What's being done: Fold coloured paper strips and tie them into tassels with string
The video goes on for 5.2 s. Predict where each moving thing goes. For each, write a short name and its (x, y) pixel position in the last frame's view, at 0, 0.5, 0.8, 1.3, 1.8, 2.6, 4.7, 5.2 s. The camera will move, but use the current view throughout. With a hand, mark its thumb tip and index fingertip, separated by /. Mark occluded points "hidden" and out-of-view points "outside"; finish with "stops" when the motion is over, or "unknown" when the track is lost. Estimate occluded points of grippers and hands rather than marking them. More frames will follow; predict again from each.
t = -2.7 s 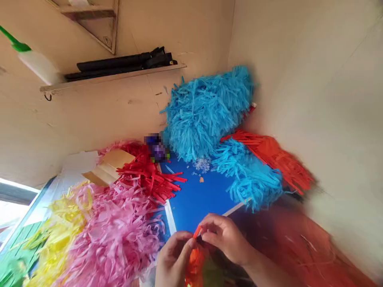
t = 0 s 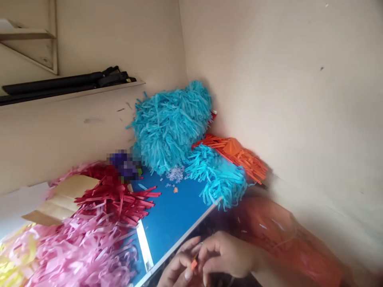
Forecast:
orange paper tassel: (194, 268) (184, 282) outside outside outside outside hidden hidden
white string: hidden (192, 257) (195, 239) (179, 275) (177, 276) (180, 268) hidden hidden
blue paper tassel: hidden hidden hidden hidden hidden hidden (159, 130) (112, 106)
right hand: (201, 266)/(202, 274) (206, 234)/(205, 240) (215, 215)/(213, 217) (182, 259)/(189, 273) (180, 264)/(186, 279) (182, 264)/(192, 281) unknown

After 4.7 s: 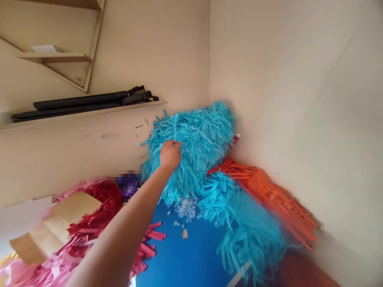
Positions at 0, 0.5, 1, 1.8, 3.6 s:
blue paper tassel: (176, 151) (130, 128) outside outside outside
left hand: (181, 149)/(184, 147) (85, 140)/(88, 124) outside outside outside

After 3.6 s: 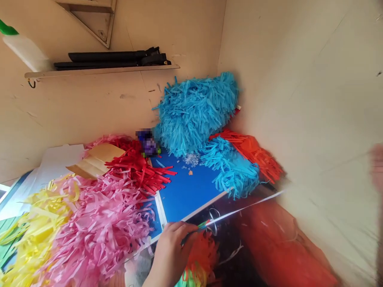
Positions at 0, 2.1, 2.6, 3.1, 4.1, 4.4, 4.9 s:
left hand: (196, 232)/(200, 231) (138, 166)/(135, 168) (136, 167)/(133, 169) (134, 168)/(135, 170) stops

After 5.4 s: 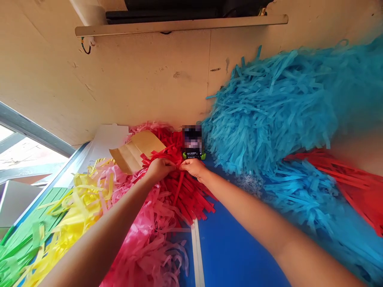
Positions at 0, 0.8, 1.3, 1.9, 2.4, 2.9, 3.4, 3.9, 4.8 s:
red fringed paper sheet: (175, 171) hidden hidden (244, 282) (237, 282) (246, 258) (237, 262) (240, 259) (234, 245)
right hand: (177, 164)/(180, 168) (181, 163)/(184, 168) (190, 161)/(190, 153) outside unknown

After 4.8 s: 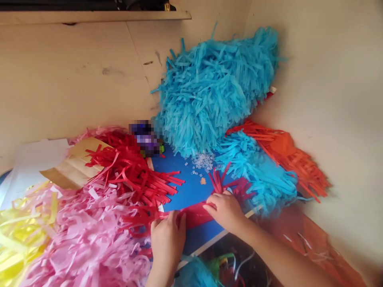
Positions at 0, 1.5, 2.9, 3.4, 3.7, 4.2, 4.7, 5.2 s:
red fringed paper sheet: (195, 214) (196, 212) (195, 204) (197, 205) (194, 207) stops
left hand: (182, 213)/(179, 215) (183, 219)/(188, 220) (186, 220)/(192, 216) (187, 216)/(192, 212) (188, 211)/(190, 212) (181, 216)/(184, 216) (180, 211)/(180, 217) (183, 214)/(188, 213)
right hand: (206, 203)/(210, 208) (208, 212)/(209, 215) (190, 251)/(188, 212) (207, 206)/(210, 207) (200, 203)/(205, 204) (206, 202)/(208, 202) (204, 196)/(210, 199) (197, 203)/(196, 199)

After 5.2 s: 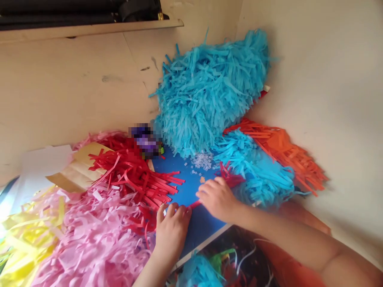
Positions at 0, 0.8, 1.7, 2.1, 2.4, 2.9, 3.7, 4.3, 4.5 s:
red fringed paper sheet: (194, 205) (190, 208) (195, 208) (195, 209) (196, 208) (193, 210) (193, 210) outside outside
left hand: (184, 212)/(189, 211) (187, 212)/(189, 218) (182, 214)/(184, 217) (181, 214)/(182, 218) (181, 212)/(181, 218) (190, 216)/(193, 211) (189, 211)/(191, 217) (180, 276)/(189, 273) (181, 274)/(188, 272)
right hand: (197, 201)/(196, 197) (195, 208)/(198, 210) (205, 200)/(210, 202) (209, 199)/(212, 201) (209, 198)/(213, 201) (198, 218)/(194, 206) (196, 207)/(201, 211) (191, 286)/(197, 269) (190, 285)/(196, 267)

